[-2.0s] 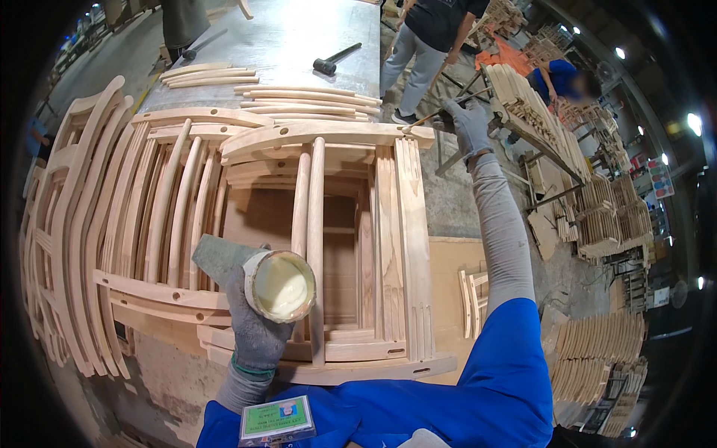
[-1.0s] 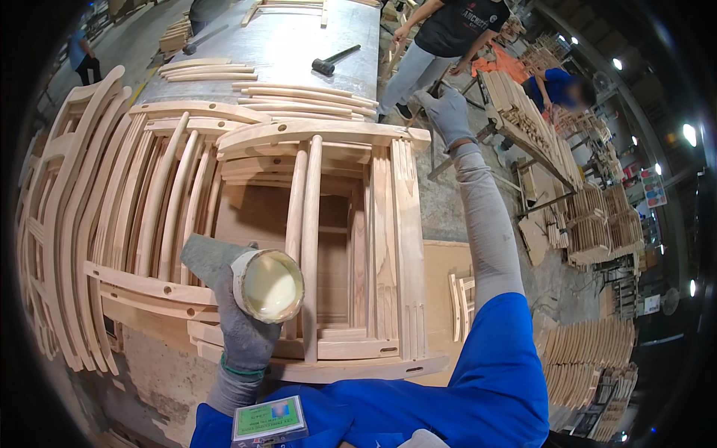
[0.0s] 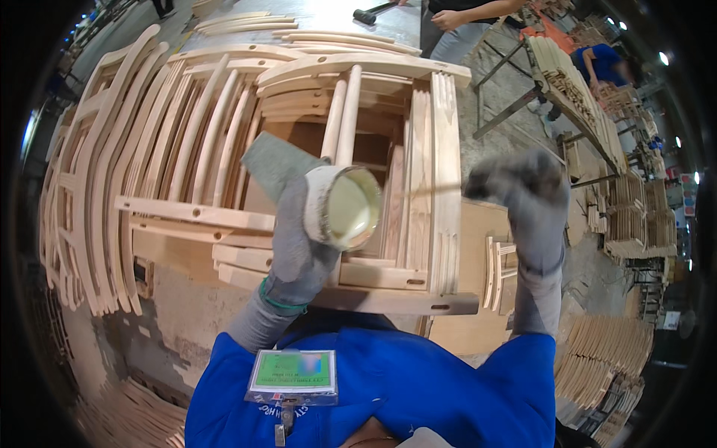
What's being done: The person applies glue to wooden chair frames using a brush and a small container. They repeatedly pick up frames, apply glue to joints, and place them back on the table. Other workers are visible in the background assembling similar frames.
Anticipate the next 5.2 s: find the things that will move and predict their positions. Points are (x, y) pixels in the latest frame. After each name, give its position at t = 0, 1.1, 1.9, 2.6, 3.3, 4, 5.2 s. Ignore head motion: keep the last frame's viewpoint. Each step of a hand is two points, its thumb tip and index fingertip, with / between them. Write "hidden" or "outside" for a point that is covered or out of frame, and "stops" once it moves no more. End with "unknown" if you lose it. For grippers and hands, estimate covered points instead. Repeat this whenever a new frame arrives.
small glue cup with flat gray tab: (333, 203) (346, 284) (324, 292) (318, 279) (150, 346) (84, 360) (52, 292)
thin wooden glue brush: (470, 185) (506, 323) (476, 333) (506, 319) (237, 321) (71, 344) (58, 305)
left hand: (296, 191)/(324, 167) (344, 304)/(335, 243) (307, 310)/(308, 251) (296, 277)/(311, 237) (172, 367)/(137, 325) (83, 367)/(78, 351) (51, 297)/(49, 282)
right hand: (493, 176)/(497, 155) (527, 322)/(517, 315) (459, 328)/(471, 326) (497, 318)/(503, 311) (239, 322)/(239, 313) (78, 351)/(70, 344) (56, 306)/(57, 301)

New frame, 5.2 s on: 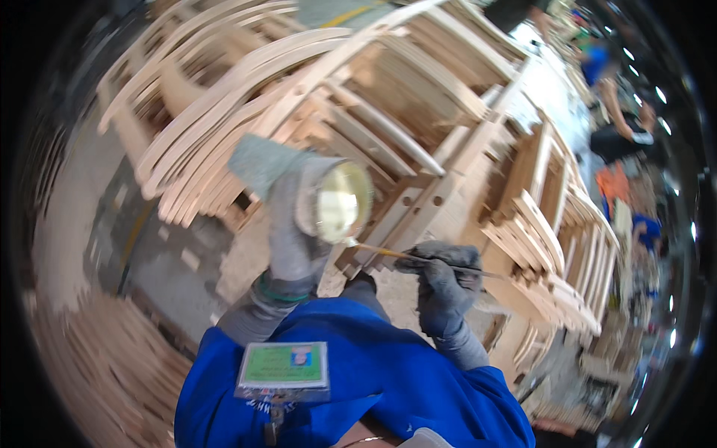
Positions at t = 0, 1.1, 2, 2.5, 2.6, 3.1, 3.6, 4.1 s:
small glue cup with flat gray tab: (325, 196) (275, 190) (268, 187) (274, 194) (265, 193) (244, 184) (212, 178) (190, 194)
thin wooden glue brush: (428, 261) (472, 204) (478, 202) (373, 231) (361, 239) (341, 232) (322, 57) (297, 55)
left hand: (317, 207)/(302, 161) (242, 188)/(257, 165) (266, 209)/(250, 161) (281, 207)/(264, 165) (285, 214)/(252, 165) (208, 183)/(240, 151) (234, 192)/(193, 170) (208, 198)/(177, 183)
right hand: (437, 264)/(442, 253) (457, 198)/(463, 204) (462, 194)/(466, 202) (352, 242)/(365, 224) (338, 246)/(348, 227) (347, 241)/(361, 228) (316, 51)/(320, 52) (286, 68)/(296, 63)

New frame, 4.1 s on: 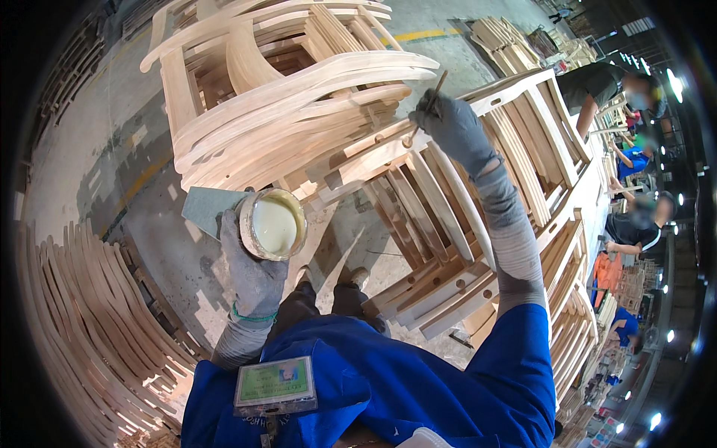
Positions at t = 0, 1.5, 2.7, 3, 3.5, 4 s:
small glue cup with flat gray tab: (264, 222) (323, 219) (429, 144) (406, 128) (413, 123) (402, 128)
thin wooden glue brush: (428, 106) (501, 153) (559, 127) (538, 102) (529, 108) (532, 105)
left hand: (288, 237)/(247, 200) (347, 246)/(302, 196) (418, 132)/(424, 129) (413, 153)/(389, 105) (397, 105)/(404, 104) (412, 151)/(388, 103)
right hand: (412, 115)/(421, 112) (478, 164)/(473, 153) (559, 121)/(551, 126) (534, 94)/(529, 99) (517, 102)/(514, 102) (520, 103)/(518, 101)

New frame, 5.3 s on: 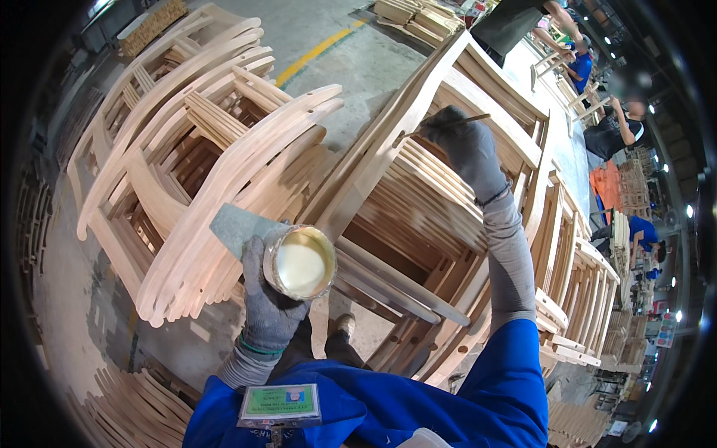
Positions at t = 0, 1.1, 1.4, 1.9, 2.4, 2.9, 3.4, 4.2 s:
small glue cup with flat gray tab: (291, 258) (427, 295) (462, 305) (443, 265) (421, 255) (431, 258) (436, 261) (410, 268)
thin wooden glue brush: (446, 125) (465, 374) (502, 381) (538, 319) (558, 228) (556, 227) (554, 238) (528, 367)
left hand: (257, 263)/(276, 237) (406, 310)/(418, 250) (449, 317)/(465, 267) (437, 276)/(434, 237) (414, 269)/(410, 237) (421, 273)/(422, 243) (421, 276)/(424, 244) (406, 292)/(396, 236)
right hand: (429, 132)/(430, 131) (454, 402)/(474, 384) (499, 396)/(511, 389) (545, 327)/(547, 321) (545, 225)/(549, 229) (541, 229)/(548, 229) (541, 231)/(548, 241) (525, 357)/(532, 355)

